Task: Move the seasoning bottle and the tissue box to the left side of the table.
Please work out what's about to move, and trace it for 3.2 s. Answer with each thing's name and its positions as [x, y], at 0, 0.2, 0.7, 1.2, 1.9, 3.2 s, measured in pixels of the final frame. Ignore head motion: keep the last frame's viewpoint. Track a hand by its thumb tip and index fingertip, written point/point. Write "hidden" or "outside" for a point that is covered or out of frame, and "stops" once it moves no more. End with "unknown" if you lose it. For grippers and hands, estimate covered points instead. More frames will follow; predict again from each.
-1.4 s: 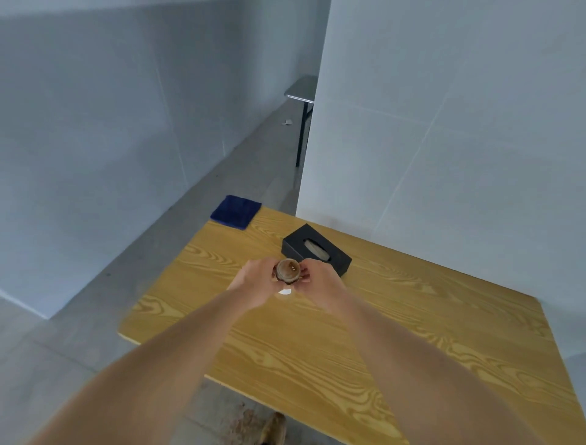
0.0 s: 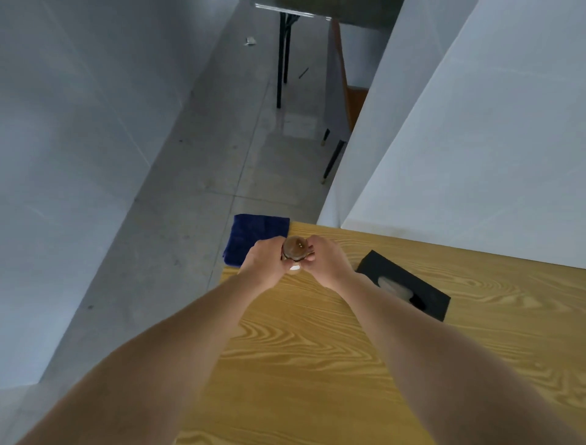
black tissue box: [403, 291] [403, 291] [403, 291] [395, 296] [391, 294] [377, 247]
left hand: [294, 261]/[289, 253] [294, 259]/[289, 251] [295, 291]/[283, 277] [376, 325]/[357, 279] [371, 307]/[370, 281] [362, 263]/[351, 247]
right hand: [298, 262]/[301, 255] [297, 264]/[301, 254] [320, 280]/[336, 257] [418, 326]/[454, 303] [415, 338]/[433, 317] [408, 276]/[412, 252]

